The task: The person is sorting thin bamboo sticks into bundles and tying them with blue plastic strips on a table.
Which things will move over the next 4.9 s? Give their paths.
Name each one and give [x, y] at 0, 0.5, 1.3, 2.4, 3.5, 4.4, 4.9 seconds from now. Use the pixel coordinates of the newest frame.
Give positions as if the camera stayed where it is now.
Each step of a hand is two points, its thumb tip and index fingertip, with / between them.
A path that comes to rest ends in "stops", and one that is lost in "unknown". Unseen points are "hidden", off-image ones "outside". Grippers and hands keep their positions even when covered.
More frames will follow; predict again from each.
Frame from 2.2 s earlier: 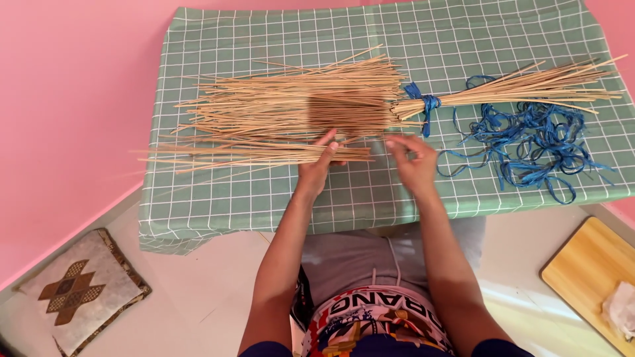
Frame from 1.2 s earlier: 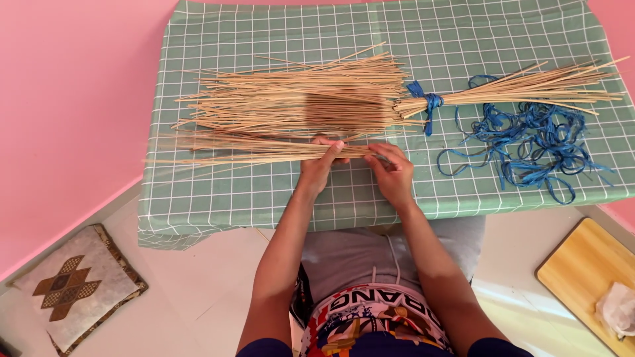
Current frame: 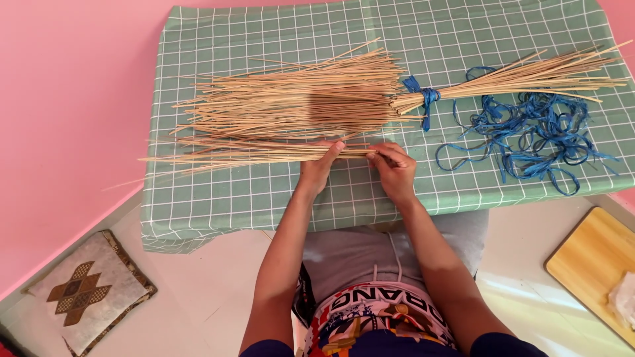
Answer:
left hand: [340, 144]/[340, 148] [336, 138]/[333, 145] [335, 138]/[333, 143] [338, 141]/[333, 142] [329, 134]/[324, 139] stops
right hand: [366, 154]/[369, 148] [368, 150]/[370, 148] [412, 130]/[409, 136] [355, 156]/[360, 147] [357, 164]/[367, 133] [369, 146]/[371, 129] [377, 137]/[377, 138]

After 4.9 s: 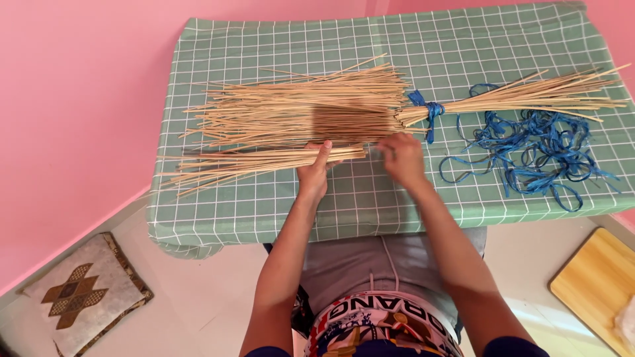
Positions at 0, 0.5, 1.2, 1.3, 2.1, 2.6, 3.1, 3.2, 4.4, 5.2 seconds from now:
untied bundle of bamboo sticks: [264, 161] [263, 159] [268, 157] [269, 157] [268, 153] [260, 151] [258, 149] [257, 149] [263, 153] [264, 153]
thin bamboo stick: hidden [365, 110] [293, 132] hidden hidden hidden hidden hidden hidden hidden
left hand: [327, 142]/[325, 150] [334, 149]/[331, 151] [341, 148]/[335, 147] [342, 147]/[337, 140] [336, 145]/[333, 148] [335, 145]/[332, 154] [334, 144]/[333, 158] stops
right hand: [377, 147]/[378, 148] [476, 112]/[476, 109] [369, 150]/[371, 148] [367, 153]/[369, 153] [356, 166]/[361, 151] [357, 163]/[359, 160] [358, 163]/[359, 160] [358, 163]/[358, 160] [378, 144]/[383, 134] [371, 139]/[373, 143]

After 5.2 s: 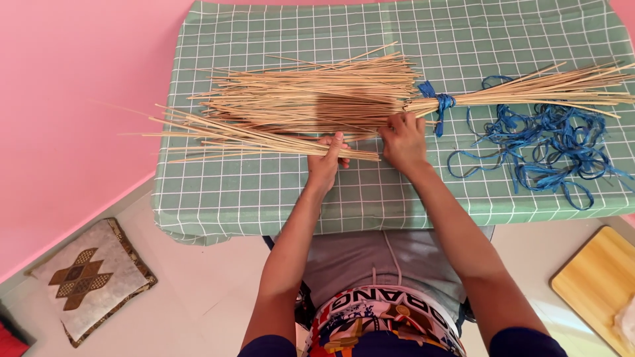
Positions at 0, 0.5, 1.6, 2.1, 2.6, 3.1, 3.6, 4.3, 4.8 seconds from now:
left hand: [338, 132]/[344, 146] [339, 133]/[345, 146] [333, 128]/[340, 131] [326, 126]/[337, 132] [323, 128]/[335, 141] [320, 126]/[333, 141] [337, 132]/[345, 134] [331, 131]/[335, 133] [322, 127]/[333, 138]
right hand: [380, 130]/[383, 135] [425, 124]/[420, 127] [382, 143]/[396, 124] [353, 147]/[354, 139] [353, 158]/[351, 145] [388, 137]/[391, 139] [367, 140]/[361, 139] [380, 143]/[374, 145] [364, 148]/[361, 145]

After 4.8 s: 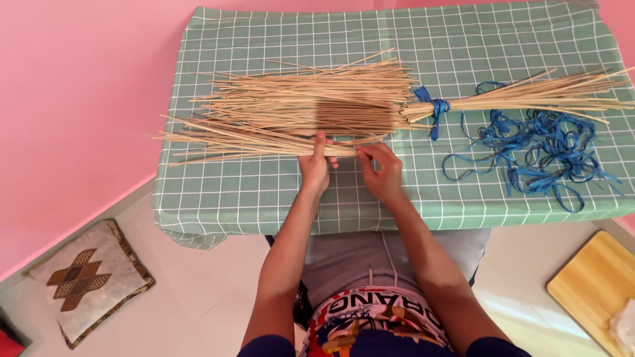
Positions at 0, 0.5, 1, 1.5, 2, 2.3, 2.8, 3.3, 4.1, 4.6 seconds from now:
untied bundle of bamboo sticks: [264, 144] [264, 143] [263, 141] [264, 136] [255, 134] [259, 137] [251, 126] [255, 139] stops
left hand: [318, 130]/[328, 141] [312, 127]/[325, 138] [310, 127]/[324, 137] [320, 126]/[330, 138] [327, 128]/[338, 129] [328, 129]/[338, 127] [331, 128]/[338, 126] [314, 124]/[327, 127] [305, 123]/[321, 131] [307, 124]/[323, 134]
right hand: [358, 151]/[356, 148] [375, 124]/[378, 118] [377, 125]/[381, 117] [398, 126]/[393, 127] [414, 121]/[411, 118] [412, 118]/[412, 116] [351, 140]/[337, 134] [382, 134]/[395, 118] [359, 152]/[358, 144] [370, 135]/[372, 136]

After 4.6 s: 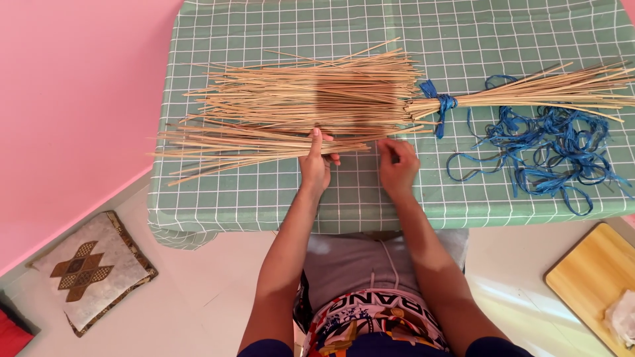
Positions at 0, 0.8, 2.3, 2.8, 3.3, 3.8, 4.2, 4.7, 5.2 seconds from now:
untied bundle of bamboo sticks: [262, 146] [260, 142] [252, 135] [263, 134] [272, 145] [267, 148] stops
thin bamboo stick: hidden hidden [283, 77] [458, 46] [374, 133] [355, 131] [349, 135] [333, 144] [323, 145]
left hand: [313, 130]/[329, 140] [340, 138]/[346, 129] [339, 141]/[346, 141] [336, 133]/[344, 131] [338, 137]/[343, 131] [330, 133]/[335, 129] [330, 133]/[335, 129] [328, 134]/[335, 133] [331, 134]/[337, 137]
right hand: [378, 142]/[379, 143] [370, 149]/[371, 143] [309, 116]/[310, 106] [418, 50]/[429, 50] [359, 134]/[364, 132] [442, 124]/[464, 126] [429, 131]/[452, 132] [403, 139]/[424, 136] [396, 139]/[410, 139]

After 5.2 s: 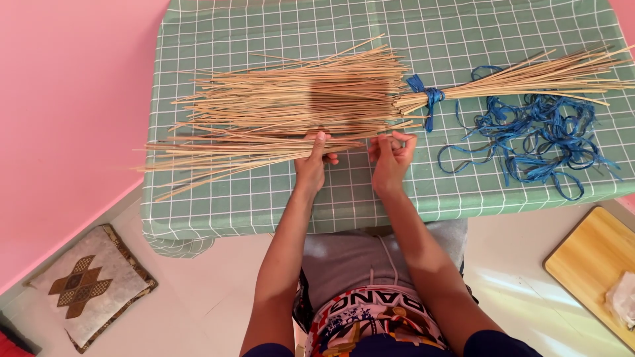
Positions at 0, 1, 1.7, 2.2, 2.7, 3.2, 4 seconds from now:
untied bundle of bamboo sticks: [256, 152] [259, 147] [255, 143] [254, 144] [313, 80] [321, 98] [300, 150]
left hand: [320, 133]/[326, 136] [318, 132]/[323, 137] [321, 133]/[323, 139] [319, 132]/[324, 138] [336, 144]/[332, 133] [348, 139]/[337, 125] [335, 139]/[353, 138]
right hand: [384, 135]/[397, 134] [372, 137]/[361, 143] [344, 162]/[342, 143] [336, 149]/[336, 136] [386, 142]/[390, 143] [401, 145]/[407, 148] [382, 158]/[386, 155]

